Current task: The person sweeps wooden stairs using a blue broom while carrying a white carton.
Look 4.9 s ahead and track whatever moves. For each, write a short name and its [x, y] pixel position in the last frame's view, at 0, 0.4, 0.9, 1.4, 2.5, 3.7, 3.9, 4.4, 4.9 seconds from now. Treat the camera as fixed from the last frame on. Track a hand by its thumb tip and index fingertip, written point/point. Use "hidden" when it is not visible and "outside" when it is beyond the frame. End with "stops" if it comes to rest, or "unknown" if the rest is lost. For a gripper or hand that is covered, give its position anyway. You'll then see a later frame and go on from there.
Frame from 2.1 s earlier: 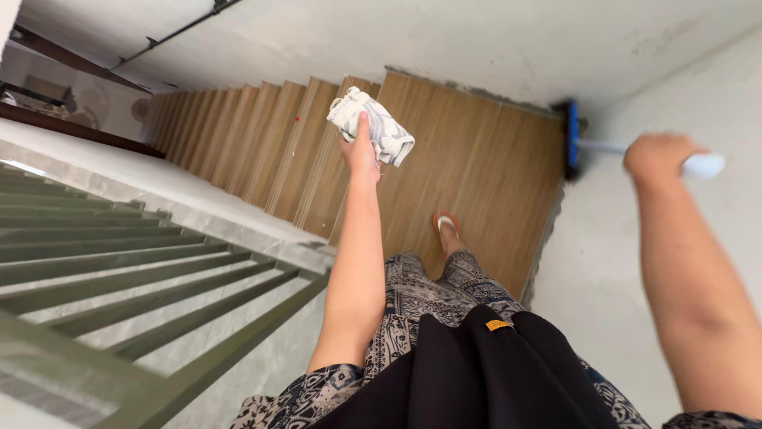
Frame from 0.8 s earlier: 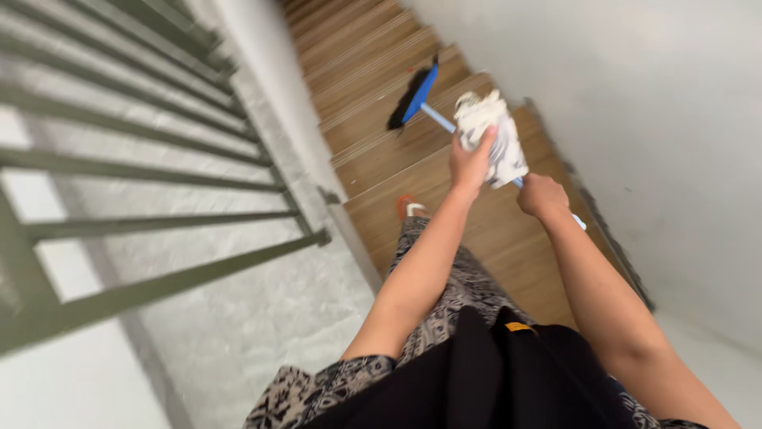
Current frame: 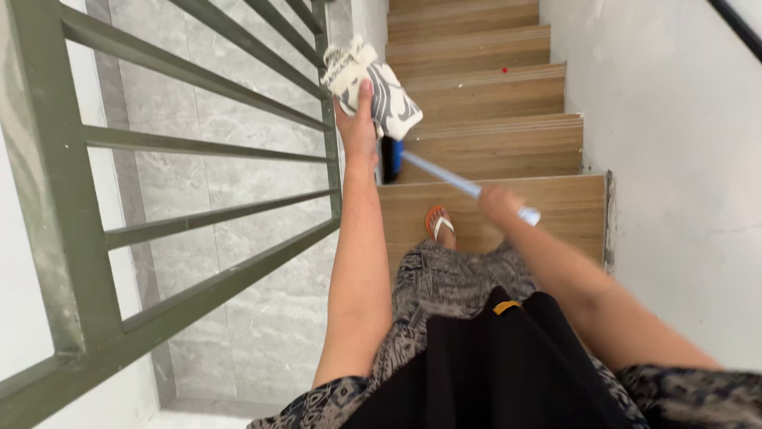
blue broom: [443, 174] [459, 131] [572, 116] [577, 106] [580, 50] [493, 49] outside outside outside
white carton with grey swirls: [374, 93] [386, 68] [417, 41] [424, 31] [451, 11] [435, 46] [448, 6] outside outside
left hand: [366, 80]/[352, 72] [378, 59]/[363, 56] [409, 30]/[389, 36] [421, 17]/[401, 23] outside [438, 26]/[412, 31] outside outside outside
right hand: [485, 199]/[488, 196] [509, 158]/[509, 155] [635, 124]/[632, 125] [646, 78]/[642, 85] [665, 24]/[657, 30] [557, 50]/[555, 39] outside outside outside

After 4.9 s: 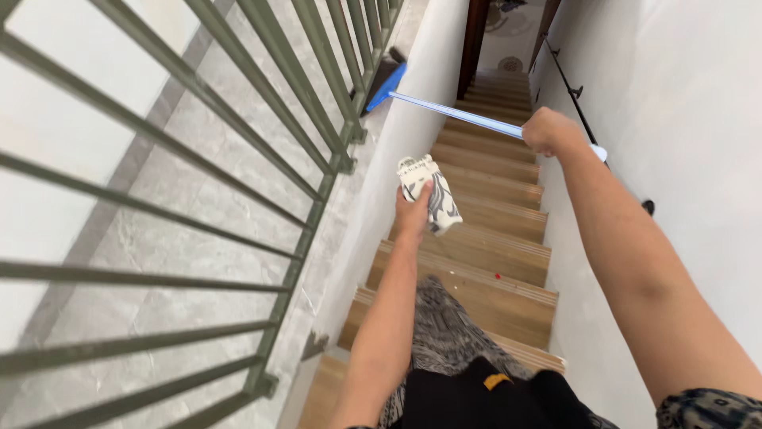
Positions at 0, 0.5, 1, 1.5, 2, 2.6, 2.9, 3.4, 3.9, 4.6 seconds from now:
blue broom: [467, 117] [507, 51] [515, 120] [412, 249] [421, 267] [529, 261] [554, 276] [553, 287] [547, 274] [496, 243]
white carton with grey swirls: [430, 194] [426, 237] [433, 178] [376, 187] [399, 198] [464, 177] [462, 193] [473, 200] [473, 203] [423, 192]
left hand: [430, 182]/[414, 179] [427, 226]/[413, 219] [436, 173]/[416, 164] [375, 177]/[359, 176] [402, 190]/[386, 186] [467, 167]/[457, 165] [467, 183]/[454, 179] [477, 191]/[466, 187] [478, 192]/[466, 188] [428, 183]/[416, 176]
right hand: [536, 130]/[532, 133] [527, 105]/[529, 102] [566, 171]/[564, 159] [452, 273]/[454, 271] [461, 292]/[465, 288] [584, 284]/[582, 287] [598, 293]/[600, 297] [601, 279]/[600, 286] [618, 289]/[612, 288] [536, 288]/[539, 287]

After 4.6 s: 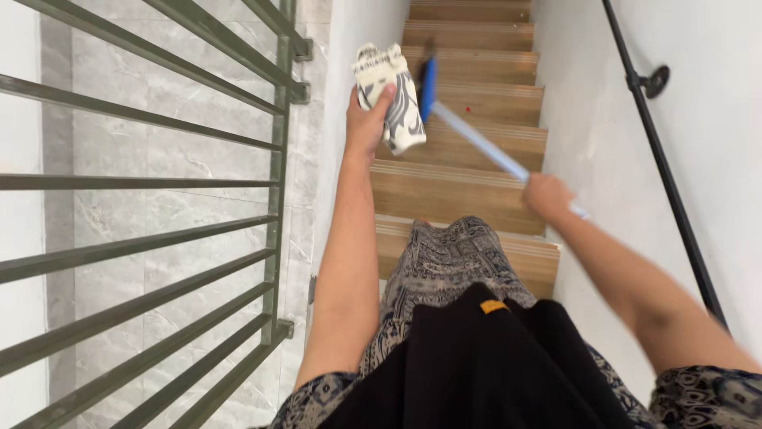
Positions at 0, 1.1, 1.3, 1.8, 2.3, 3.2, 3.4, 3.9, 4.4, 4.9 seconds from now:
blue broom: [486, 145] [454, 154] [450, 150] [503, 197] [516, 203] [553, 153] [535, 128] [539, 176] [545, 205] [532, 135]
white carton with grey swirls: [389, 99] [348, 128] [336, 108] [373, 115] [443, 109] [456, 117] [454, 120] [435, 118] [429, 139] [405, 141]
left hand: [392, 86]/[378, 79] [345, 115]/[330, 116] [330, 97]/[320, 97] [373, 106]/[356, 98] [450, 100]/[436, 91] [462, 107]/[449, 97] [457, 108]/[447, 103] [440, 110]/[431, 104] [432, 130]/[422, 121] [405, 134]/[387, 126]
right hand: [532, 189]/[535, 187] [491, 168]/[493, 163] [500, 170]/[502, 166] [553, 213]/[554, 206] [574, 208]/[573, 213] [593, 151]/[592, 153] [570, 156]/[568, 156] [574, 169]/[575, 174] [589, 180]/[590, 181] [575, 169]/[575, 169]

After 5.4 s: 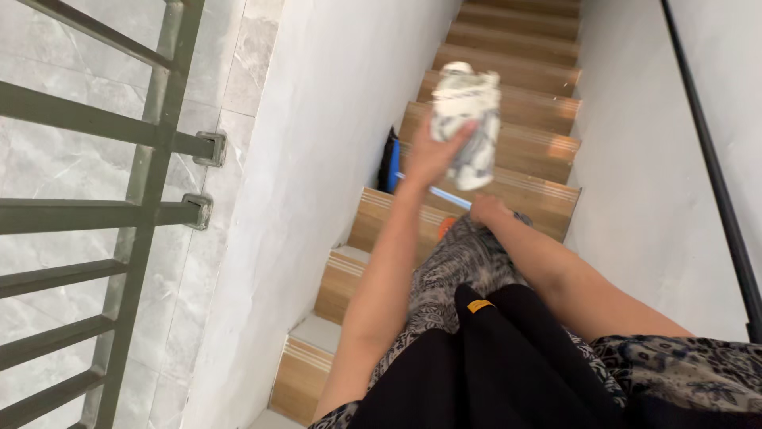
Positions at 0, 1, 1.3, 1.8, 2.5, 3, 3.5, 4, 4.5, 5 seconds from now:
blue broom: [443, 194] [531, 158] [433, 184] [559, 214] [590, 200] [592, 206] [603, 113] outside outside outside
white carton with grey swirls: [466, 125] [422, 100] [375, 112] [428, 99] [484, 94] [468, 113] [473, 98] [514, 30] outside outside
left hand: [473, 128]/[449, 110] [421, 90]/[411, 81] [376, 103]/[362, 88] [427, 90]/[414, 75] [490, 86]/[473, 71] [470, 103]/[453, 93] [478, 88]/[464, 81] [522, 11]/[502, 8] outside outside
right hand: [474, 207]/[475, 200] [578, 203]/[576, 204] [462, 206]/[470, 201] [612, 229]/[609, 223] [636, 209]/[633, 210] [650, 193]/[647, 193] [652, 157]/[658, 156] outside outside outside

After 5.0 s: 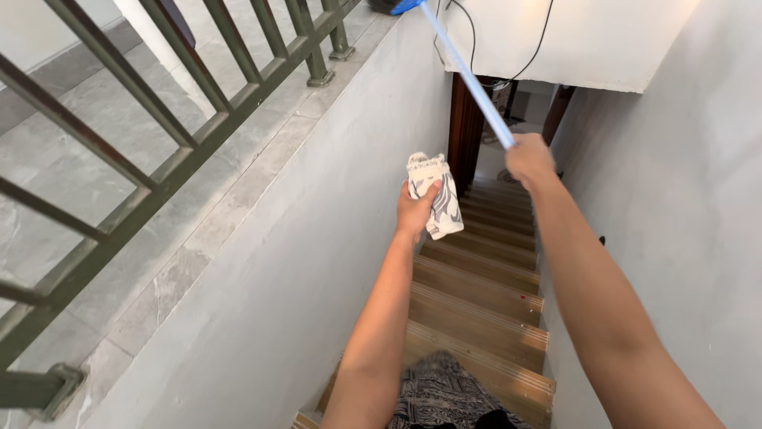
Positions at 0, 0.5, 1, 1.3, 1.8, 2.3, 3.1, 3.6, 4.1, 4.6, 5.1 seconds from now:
blue broom: [468, 77] [555, 97] [589, 183] [581, 202] [557, 270] [470, 363] [547, 389] [516, 398] [588, 376] [581, 356] [593, 363]
white carton with grey swirls: [435, 195] [425, 216] [476, 238] [500, 247] [466, 253] [408, 293] [439, 296] [412, 298] [445, 287] [451, 298] [437, 304]
left hand: [438, 181]/[419, 178] [430, 203]/[414, 196] [485, 222]/[471, 214] [509, 233]/[493, 227] [469, 241]/[456, 236] [411, 280]/[398, 275] [441, 284]/[432, 279] [413, 289]/[402, 285] [447, 277]/[436, 275] [452, 287]/[439, 284] [440, 293]/[426, 289]
right hand: [517, 152]/[509, 143] [640, 229]/[642, 201] [710, 307]/[710, 286] [744, 329]/[732, 299] [608, 344]/[605, 332] [504, 416]/[504, 411] outside outside [665, 413]/[661, 420] [642, 385]/[640, 388] [650, 372]/[647, 376]

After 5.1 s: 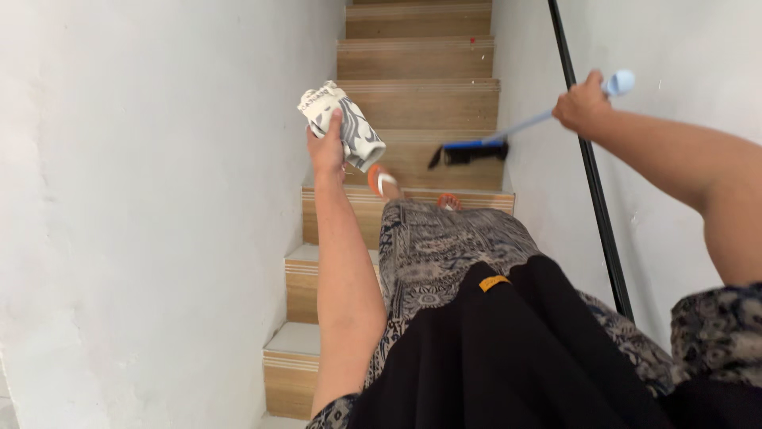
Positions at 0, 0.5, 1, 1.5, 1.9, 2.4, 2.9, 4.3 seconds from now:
blue broom: [524, 125] [456, 95] [384, 157] [390, 179] [514, 145] [511, 147] [508, 163] [419, 98]
white carton with grey swirls: [342, 125] [330, 109] [272, 162] [293, 146] [351, 114] [356, 98] [356, 104] [284, 118]
left hand: [338, 111]/[326, 112] [322, 91]/[313, 94] [265, 149]/[260, 149] [287, 133]/[283, 134] [346, 97]/[337, 98] [354, 80]/[344, 80] [355, 87]/[346, 87] [275, 104]/[267, 103]
right hand: [577, 111]/[575, 117] [508, 133]/[505, 128] [417, 176]/[420, 176] [437, 206]/[434, 197] [572, 155]/[567, 153] [570, 157]/[561, 154] [562, 137]/[561, 146] [466, 133]/[472, 127]

